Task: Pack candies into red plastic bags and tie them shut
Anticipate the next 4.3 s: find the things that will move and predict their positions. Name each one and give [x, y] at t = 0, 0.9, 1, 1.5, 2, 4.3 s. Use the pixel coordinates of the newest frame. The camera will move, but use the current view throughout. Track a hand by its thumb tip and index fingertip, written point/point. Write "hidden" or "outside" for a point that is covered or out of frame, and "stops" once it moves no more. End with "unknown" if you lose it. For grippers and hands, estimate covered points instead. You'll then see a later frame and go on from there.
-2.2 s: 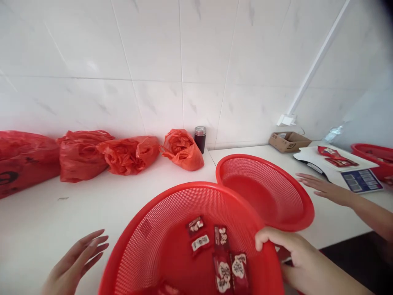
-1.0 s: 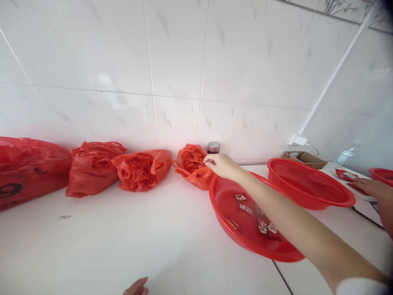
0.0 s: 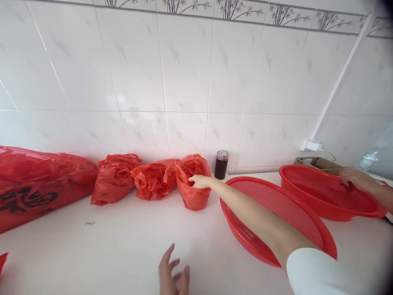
thin red plastic bag: hidden [210, 134] [209, 132] [212, 208] [185, 265] outside
handful of wrapped candies: [262, 216] [262, 216] [262, 216] [262, 216] [262, 216] [279, 236]
right hand: [191, 188]/[189, 186] [229, 120]/[221, 126] [231, 118]/[222, 124] [223, 186]/[215, 185] [226, 210]/[220, 202] [287, 242]/[273, 236]

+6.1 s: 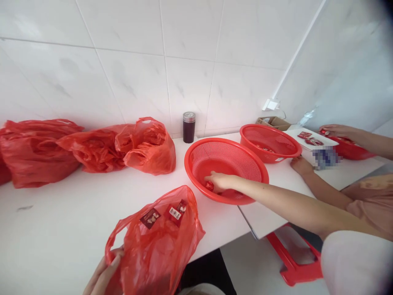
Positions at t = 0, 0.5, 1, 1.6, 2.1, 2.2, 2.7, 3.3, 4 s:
thin red plastic bag: hidden hidden hidden [159, 247] [134, 253] [122, 258] [109, 247] [87, 281] [103, 234]
handful of wrapped candies: [163, 216] [163, 216] [163, 216] [163, 216] [149, 230] [141, 234] hidden hidden hidden
handful of wrapped candies: [211, 185] [231, 179] [225, 178] [173, 200] [153, 239] [145, 238] hidden hidden hidden
right hand: [216, 193]/[208, 186] [235, 195]/[227, 175] [222, 184]/[219, 176] [180, 197]/[175, 194] [194, 224]/[196, 226] [193, 203]/[186, 210] [164, 136]/[156, 142] [71, 192]/[70, 177] [101, 187]/[91, 186]

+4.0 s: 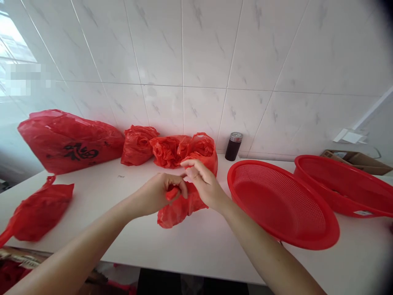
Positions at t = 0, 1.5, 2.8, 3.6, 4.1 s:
thin red plastic bag: [181, 203] [180, 211] [183, 205] [190, 210] [102, 202]
left hand: [175, 193]/[183, 199] [156, 217]/[161, 224] [164, 212]/[168, 212] [191, 207]/[188, 202] [128, 189]/[127, 188]
right hand: [189, 173]/[182, 170] [204, 175]/[200, 180] [207, 189]/[205, 190] [216, 186]/[213, 190] [208, 187]/[209, 189]

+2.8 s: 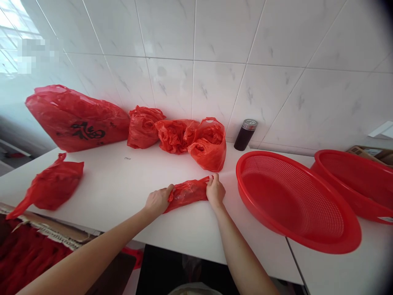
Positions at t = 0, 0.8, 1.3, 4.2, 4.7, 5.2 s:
red plastic colander basket: [296, 199] [296, 199] [296, 199] [296, 199] [296, 199] [329, 188]
red plastic colander basket: [359, 185] [359, 185] hidden hidden outside [243, 176]
thin red plastic bag: [187, 193] [195, 198] [129, 189] [84, 173] stops
handful of red wrapped candies: hidden hidden hidden hidden outside [315, 194]
handful of small wrapped candies: hidden hidden hidden hidden [391, 150] [252, 169]
left hand: [167, 196]/[171, 196] [195, 194]/[193, 189] [132, 172]/[131, 171] unknown
right hand: [212, 177]/[210, 178] [222, 175]/[218, 179] [213, 175]/[214, 177] unknown

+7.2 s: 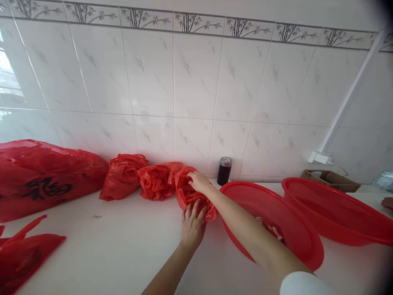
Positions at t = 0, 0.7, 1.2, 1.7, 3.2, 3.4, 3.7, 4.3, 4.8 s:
red bag stuffed with spare bags: [195, 193] [194, 190] [193, 180] [202, 181] stops
thin red plastic bag: hidden [205, 190] [209, 147] [186, 255] outside [185, 285] outside outside outside
handful of red wrapped candies: [275, 233] [275, 233] [275, 233] [275, 233] [275, 233] [275, 233] [275, 233] [269, 234] [247, 253]
left hand: [202, 221]/[206, 207] [200, 216]/[204, 210] [205, 196]/[206, 190] [181, 253]/[180, 262] unknown
right hand: [190, 183]/[189, 179] [200, 176]/[200, 178] [221, 146]/[218, 150] [218, 233]/[220, 240] outside/[195, 269] outside/[203, 270] [259, 232]/[244, 203] [270, 242]/[263, 233] [245, 266]/[239, 251]

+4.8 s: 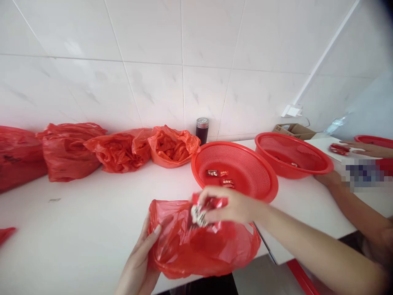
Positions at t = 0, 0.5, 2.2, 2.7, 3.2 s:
thin red plastic bag: [203, 242] [168, 240] hidden [174, 247] [169, 240]
handful of red wrapped candies: [206, 213] [181, 228] [180, 233] [180, 233] hidden
handful of small wrapped candies: [221, 177] [221, 177] [224, 178] [222, 169] hidden
left hand: [161, 224]/[152, 208] [135, 239]/[128, 217] unknown
right hand: [207, 220]/[204, 208] [196, 238]/[185, 208] [226, 188]/[216, 174] [217, 177]/[218, 171] unknown

